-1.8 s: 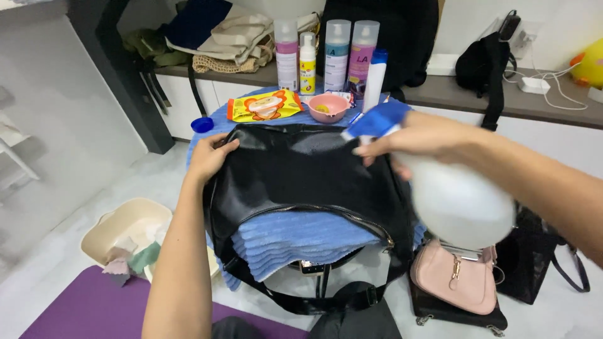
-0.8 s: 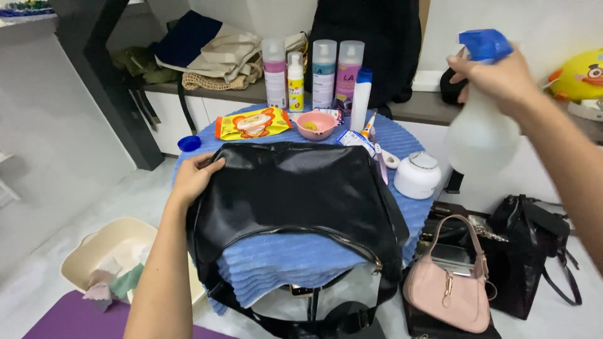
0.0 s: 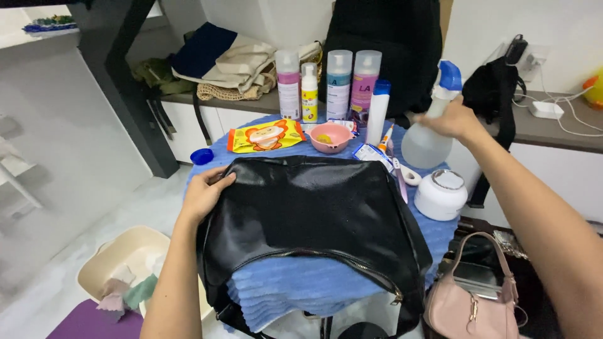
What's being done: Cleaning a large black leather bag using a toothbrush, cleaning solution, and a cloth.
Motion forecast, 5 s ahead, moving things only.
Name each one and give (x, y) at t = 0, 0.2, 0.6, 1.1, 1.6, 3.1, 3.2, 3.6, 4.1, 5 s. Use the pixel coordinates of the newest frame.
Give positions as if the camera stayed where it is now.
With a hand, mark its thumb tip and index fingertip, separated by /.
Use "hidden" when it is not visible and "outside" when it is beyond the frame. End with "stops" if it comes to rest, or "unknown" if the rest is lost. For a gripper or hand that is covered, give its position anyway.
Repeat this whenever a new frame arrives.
purple and white toothbrush: (399, 178) (399, 178) (402, 183) (396, 139) (386, 143) (364, 212) (364, 211) (374, 208) (359, 212) (362, 217)
blue and white sachet: (372, 154) (372, 154) (372, 154) (372, 154) (372, 154) (326, 207) (326, 206) (326, 203) (307, 202) (285, 188)
left hand: (236, 176)/(231, 169) (236, 177)/(231, 171) (233, 177)/(228, 172) (234, 177)/(230, 171) (233, 175)/(229, 169) (345, 201)/(348, 206) (339, 197)/(344, 204) (327, 194)/(342, 186) (311, 187)/(328, 199) (288, 181)/(292, 180)
right hand: (417, 118)/(451, 105) (425, 137)/(450, 134) (390, 166)/(401, 169) (386, 145)/(405, 146) (386, 157)/(401, 150) (349, 228)/(349, 225) (348, 228)/(348, 226) (360, 214)/(364, 228) (375, 219)/(359, 213) (371, 232)/(366, 213)

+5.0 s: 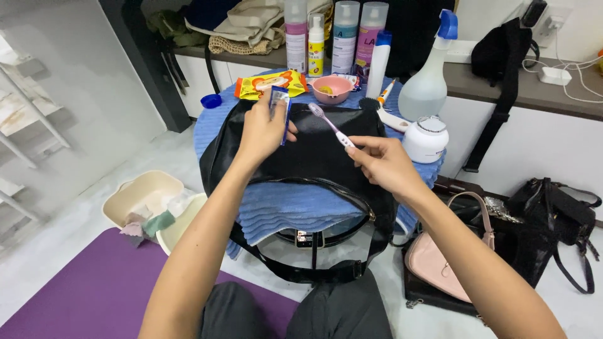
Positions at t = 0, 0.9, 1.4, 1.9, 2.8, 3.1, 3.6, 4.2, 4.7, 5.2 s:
purple and white toothbrush: (344, 139) (349, 138) (348, 137) (356, 135) (393, 125) (399, 127) (365, 106) (151, 143) (166, 238) (172, 242)
blue and white sachet: (280, 113) (314, 109) (319, 112) (320, 119) (343, 77) (364, 91) (357, 96) stops
left hand: (282, 103)/(287, 106) (312, 109)/(313, 106) (319, 113)/(319, 108) (319, 123)/(316, 117) (336, 76)/(339, 71) (353, 84)/(358, 80) (355, 103)/(361, 112) (149, 148)/(157, 146) (164, 245)/(167, 243) (174, 250)/(174, 249)
right hand: (351, 153)/(350, 140) (355, 156)/(354, 139) (352, 155)/(354, 138) (358, 146)/(361, 135) (400, 133)/(397, 127) (406, 136)/(402, 128) (372, 115)/(381, 104) (344, 111)/(352, 94) (360, 108)/(360, 106) (359, 107)/(357, 108)

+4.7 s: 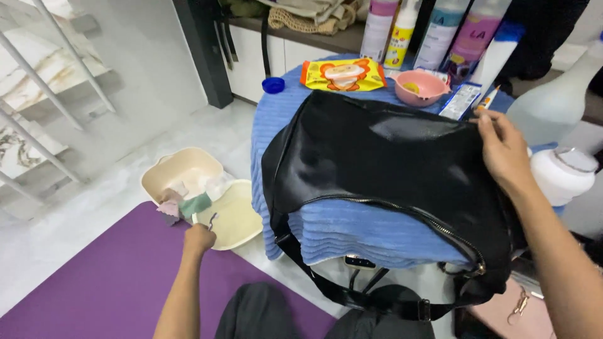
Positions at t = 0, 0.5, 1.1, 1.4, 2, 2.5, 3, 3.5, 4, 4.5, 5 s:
purple and white toothbrush: (208, 228) (213, 232) (229, 228) (216, 219) (195, 203) (406, 159) (403, 162) (378, 144) (403, 187) (390, 167) (365, 151)
left hand: (207, 236)/(209, 234) (214, 241)/(214, 239) (223, 234)/(225, 232) (214, 230)/(213, 218) (199, 212)/(202, 209) (386, 157)/(398, 147) (387, 162)/(393, 155) (376, 156)/(373, 151) (385, 182)/(385, 174) (376, 176)/(374, 170) (356, 166)/(351, 164)
right hand: (483, 119)/(477, 114) (480, 117)/(470, 116) (488, 114)/(476, 115) (483, 117)/(473, 117) (483, 123)/(468, 121) (485, 124)/(471, 119) (482, 122)/(467, 118) (480, 124)/(464, 120) (476, 123)/(463, 121) stops

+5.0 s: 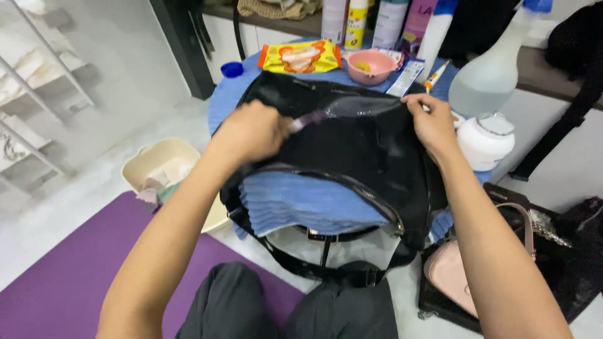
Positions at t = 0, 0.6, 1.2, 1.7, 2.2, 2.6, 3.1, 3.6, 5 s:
purple and white toothbrush: (296, 125) (318, 154) (276, 130) (304, 153) (346, 184) (338, 146) (355, 133) (349, 119) (373, 121)
left hand: (286, 139)/(285, 139) (305, 155)/(298, 156) (272, 139)/(265, 142) (289, 159)/(284, 159) (327, 177)/(330, 176) (324, 145)/(317, 147) (345, 135)/(339, 138) (340, 127)/(335, 129) (372, 127)/(362, 131)
right hand: (409, 102)/(401, 99) (409, 104)/(401, 100) (410, 103)/(402, 100) (410, 102)/(401, 99) (415, 102)/(405, 93) (398, 109)/(397, 95) (404, 112)/(391, 107) (407, 107)/(407, 97) (415, 112)/(414, 92)

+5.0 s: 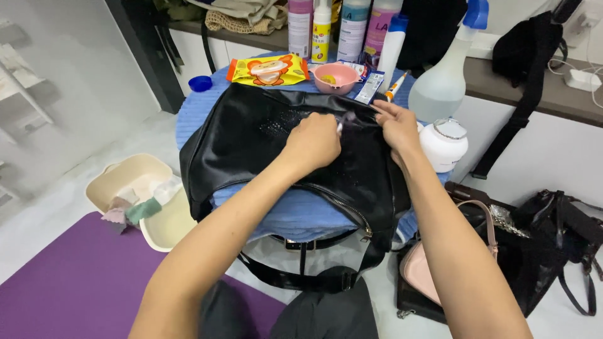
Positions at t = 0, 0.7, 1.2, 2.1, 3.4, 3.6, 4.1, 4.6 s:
purple and white toothbrush: (339, 128) (348, 133) (348, 146) (349, 128) (354, 164) (343, 155) (358, 166) (347, 183)
left hand: (338, 134)/(329, 138) (340, 137)/(335, 140) (340, 147)/(339, 148) (341, 135)/(339, 135) (342, 169)/(338, 169) (336, 162)/(332, 162) (346, 174)/(343, 173) (335, 189)/(335, 184)
right hand: (378, 119)/(376, 101) (393, 104)/(389, 98) (374, 113)/(376, 109) (391, 114)/(384, 99) (388, 115)/(376, 103) stops

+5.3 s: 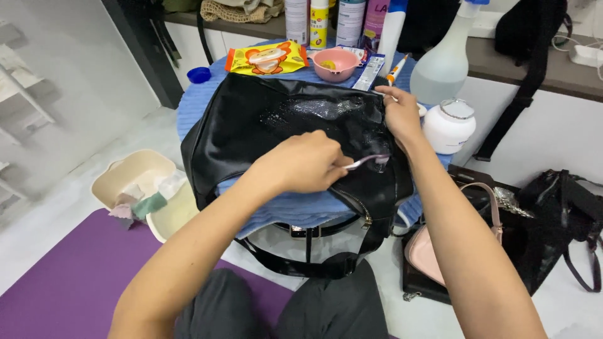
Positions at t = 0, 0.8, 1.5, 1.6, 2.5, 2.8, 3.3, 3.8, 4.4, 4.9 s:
purple and white toothbrush: (353, 166) (328, 160) (307, 129) (319, 136) (315, 138) (291, 126) (282, 128) (265, 122) (284, 152) (292, 161)
left hand: (338, 172)/(340, 168) (316, 162)/(318, 158) (303, 141)/(302, 137) (313, 146)/(311, 143) (310, 147)/(308, 145) (287, 136)/(282, 136) (277, 138)/(272, 139) (263, 145)/(261, 145) (272, 166)/(269, 170) (276, 174)/(272, 181)

